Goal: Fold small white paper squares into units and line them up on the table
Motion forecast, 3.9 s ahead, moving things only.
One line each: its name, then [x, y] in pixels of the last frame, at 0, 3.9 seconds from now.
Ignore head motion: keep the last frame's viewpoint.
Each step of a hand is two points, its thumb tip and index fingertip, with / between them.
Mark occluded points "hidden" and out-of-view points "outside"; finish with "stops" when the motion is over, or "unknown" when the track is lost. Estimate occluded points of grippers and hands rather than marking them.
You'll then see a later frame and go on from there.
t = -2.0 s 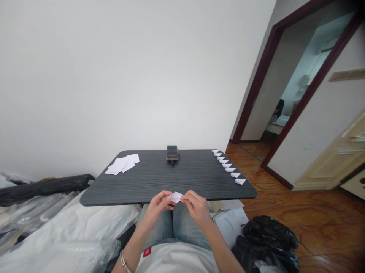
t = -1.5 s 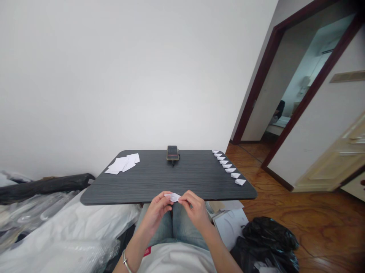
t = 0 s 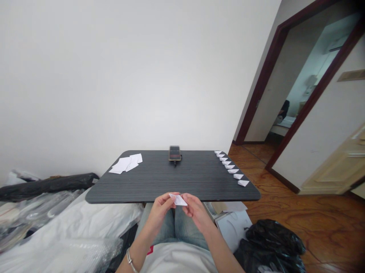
small folded white paper boat: [180, 200] [208, 148]
right hand: [183, 197]/[181, 199] [214, 146]/[212, 146]

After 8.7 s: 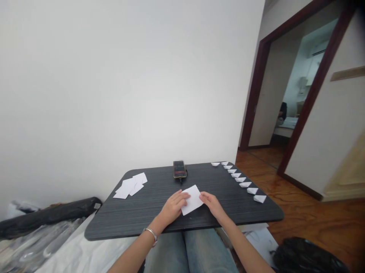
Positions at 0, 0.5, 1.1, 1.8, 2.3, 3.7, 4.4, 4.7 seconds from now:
white paper sheet: [192, 199] [187, 196] [188, 196] [187, 196] [186, 194] [189, 202] stops
left hand: [181, 203]/[187, 206] [180, 194]/[182, 191] [183, 201]/[184, 200] [178, 192]/[181, 191] [183, 202]/[183, 201] [184, 202]/[179, 193] [186, 201]/[188, 200] [185, 201]/[187, 201]
right hand: [199, 195]/[196, 197] [194, 193]/[197, 199] [193, 194]/[195, 197] [192, 199]/[188, 196] [190, 200]/[187, 199] [194, 202]/[197, 213] [193, 202]/[198, 213] [196, 199]/[199, 199]

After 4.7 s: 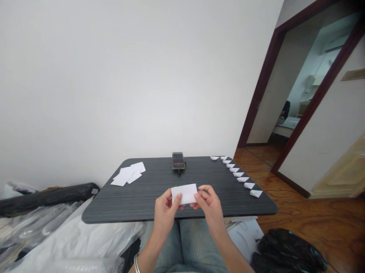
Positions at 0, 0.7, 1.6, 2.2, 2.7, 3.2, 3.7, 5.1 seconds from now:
left hand: [183, 194]/[185, 194] [185, 195]/[186, 194] [191, 198]/[189, 203] [189, 200]/[189, 202] [191, 201]/[190, 203] [188, 203]/[186, 208] [182, 202]/[178, 210] [182, 201]/[178, 210]
right hand: [194, 193]/[197, 192] [192, 195]/[194, 206] [192, 194]/[194, 206] [194, 196]/[196, 207] [191, 201]/[190, 210] [191, 200]/[192, 209] [192, 198]/[193, 208] [191, 202]/[194, 207]

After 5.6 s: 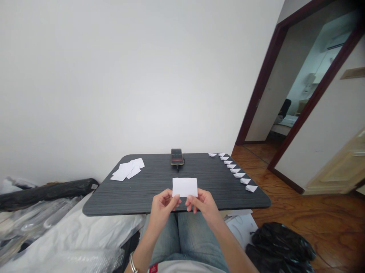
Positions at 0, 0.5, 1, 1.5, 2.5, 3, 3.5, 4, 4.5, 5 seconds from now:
white paper sheet: [185, 187] [190, 184] [184, 190] [187, 188] [184, 202] [186, 201] [186, 205] [188, 208] [186, 203] [188, 203]
left hand: [180, 194]/[177, 202] [170, 190]/[172, 195] [185, 198]/[186, 200] [176, 197]/[178, 200] [179, 200]/[183, 209] [182, 201]/[179, 210] [180, 200]/[175, 208] [183, 204]/[177, 213] [185, 200]/[185, 197] [188, 203]/[187, 201]
right hand: [188, 194]/[187, 198] [188, 190]/[191, 199] [184, 196]/[185, 201] [187, 194]/[188, 201] [201, 201]/[190, 196] [193, 197]/[190, 189] [194, 204]/[188, 209] [195, 206]/[190, 213] [193, 200]/[194, 213] [191, 197]/[194, 208]

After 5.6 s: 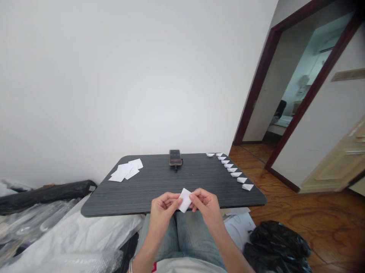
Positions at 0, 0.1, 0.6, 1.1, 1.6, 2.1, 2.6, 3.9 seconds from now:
white paper sheet: [185, 200] [185, 200] [185, 203] [184, 204] [182, 207] stops
right hand: [189, 194]/[189, 201] [189, 195]/[189, 201] [189, 200]/[193, 203] [188, 198]/[192, 200] [184, 205]/[186, 200] [186, 202]/[189, 203] [185, 204]/[186, 205] [185, 200]/[187, 207]

